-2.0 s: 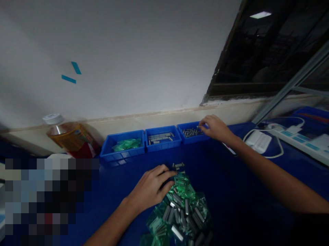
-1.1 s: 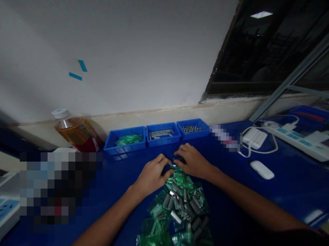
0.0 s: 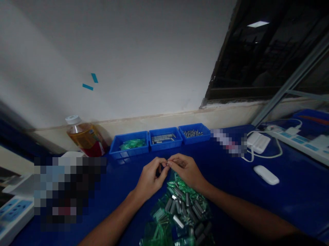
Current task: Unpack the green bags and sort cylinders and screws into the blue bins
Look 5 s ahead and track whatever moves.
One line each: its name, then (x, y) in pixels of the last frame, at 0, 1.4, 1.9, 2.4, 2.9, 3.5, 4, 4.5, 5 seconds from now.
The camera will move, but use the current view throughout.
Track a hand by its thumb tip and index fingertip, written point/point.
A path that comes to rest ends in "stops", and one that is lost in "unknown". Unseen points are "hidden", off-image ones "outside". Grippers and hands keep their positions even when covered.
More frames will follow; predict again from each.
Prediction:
small green plastic bag: (178, 178) (174, 171) (185, 162) (158, 144) (133, 143) stops
small silver screw: (168, 163) (201, 125) hidden hidden hidden hidden hidden hidden hidden
small silver screw: hidden hidden hidden hidden hidden hidden hidden (175, 173) (194, 139)
left hand: (167, 167)/(167, 165) (166, 164)/(170, 165) (174, 177)/(181, 173) (155, 145)/(154, 147) (154, 152)/(159, 148) (166, 183)/(168, 183) (169, 183)/(171, 182) (174, 174)/(174, 178) (177, 188)/(181, 181)
right hand: (168, 163)/(169, 163) (201, 127)/(200, 127) (183, 163)/(180, 168) (190, 172)/(177, 162) (186, 169)/(184, 159) (175, 194)/(174, 185) (179, 189)/(175, 189) (179, 177)/(175, 176) (194, 141)/(194, 142)

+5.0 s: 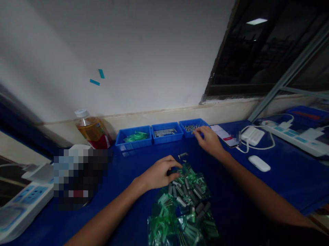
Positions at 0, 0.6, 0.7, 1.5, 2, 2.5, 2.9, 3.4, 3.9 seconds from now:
grey metal cylinder: hidden (178, 171) (178, 171) (174, 161) (172, 159) (152, 133) hidden hidden hidden
small silver screw: (194, 132) (195, 123) (196, 122) hidden hidden hidden hidden hidden hidden
left hand: (179, 174)/(183, 169) (177, 173)/(178, 172) (177, 173)/(178, 171) (174, 161)/(177, 162) (172, 160)/(171, 159) (152, 134)/(152, 135) (166, 132)/(165, 132) (174, 131)/(173, 130) (178, 165)/(181, 161)
right hand: (194, 133)/(194, 135) (193, 123)/(196, 123) (193, 123)/(196, 123) (189, 131)/(188, 131) (176, 160)/(174, 159) (177, 161)/(174, 155) (176, 163)/(173, 160) (176, 165)/(173, 163) (186, 156)/(183, 156)

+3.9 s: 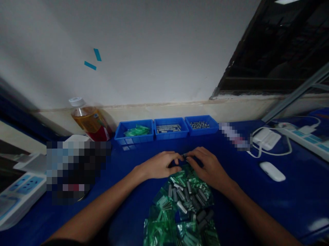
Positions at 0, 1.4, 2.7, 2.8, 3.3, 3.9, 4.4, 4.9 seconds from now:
grey metal cylinder: (185, 155) (182, 154) (184, 157) (184, 157) (185, 157) (182, 153) (180, 147) (167, 124)
small silver screw: hidden (184, 154) (203, 123) (202, 124) hidden hidden hidden hidden
left hand: (180, 167)/(185, 163) (182, 156)/(185, 155) (182, 157)/(183, 157) (182, 157)/(183, 157) (184, 157)/(184, 157) (182, 150)/(182, 156) (179, 148)/(179, 151) (182, 179)/(180, 168)
right hand: (190, 158)/(187, 158) (188, 157)/(186, 156) (203, 124)/(203, 124) (203, 124)/(203, 124) (202, 120)/(202, 121) (187, 154)/(185, 154) (183, 149)/(182, 149) (168, 124)/(168, 122)

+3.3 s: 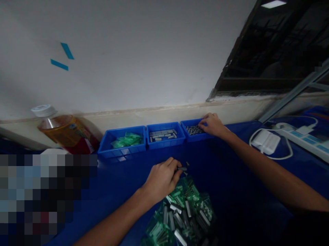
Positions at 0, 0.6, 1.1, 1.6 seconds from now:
grey metal cylinder: (182, 169) (179, 166) (177, 160) (162, 132)
left hand: (181, 170)/(181, 170) (178, 163)/(178, 170) (175, 161)/(175, 163) (179, 199)/(177, 184)
right hand: (200, 125)/(199, 125) (184, 168)/(182, 168) (179, 162)/(178, 162) (162, 131)/(162, 129)

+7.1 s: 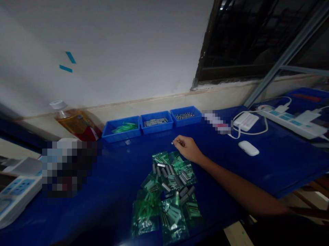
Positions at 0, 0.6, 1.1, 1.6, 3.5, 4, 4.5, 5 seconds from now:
small green plastic bag: (161, 159) (161, 159) (158, 154) (157, 154) (160, 154) (158, 153) (151, 148) (162, 145)
right hand: (174, 142)/(175, 146) (174, 141)/(175, 146) (168, 146)/(174, 155) (167, 152)/(165, 151) unknown

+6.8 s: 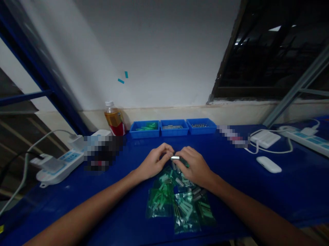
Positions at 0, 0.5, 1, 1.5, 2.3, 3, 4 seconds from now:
grey metal cylinder: (175, 158) (175, 152) (170, 124) hidden hidden hidden hidden
grey metal cylinder: hidden hidden (172, 162) (172, 159) (168, 158) (172, 155) (170, 154)
left hand: (172, 154)/(173, 154) (173, 154)/(175, 156) (172, 165)/(176, 163) (168, 161)/(173, 159) (167, 152)/(167, 151) (169, 152)/(168, 159) (169, 155)/(170, 154)
right hand: (176, 160)/(176, 160) (177, 157)/(176, 155) (172, 124)/(172, 124) (163, 122)/(165, 122) (170, 160)/(171, 159) (173, 157)/(173, 156) (174, 155)/(173, 158)

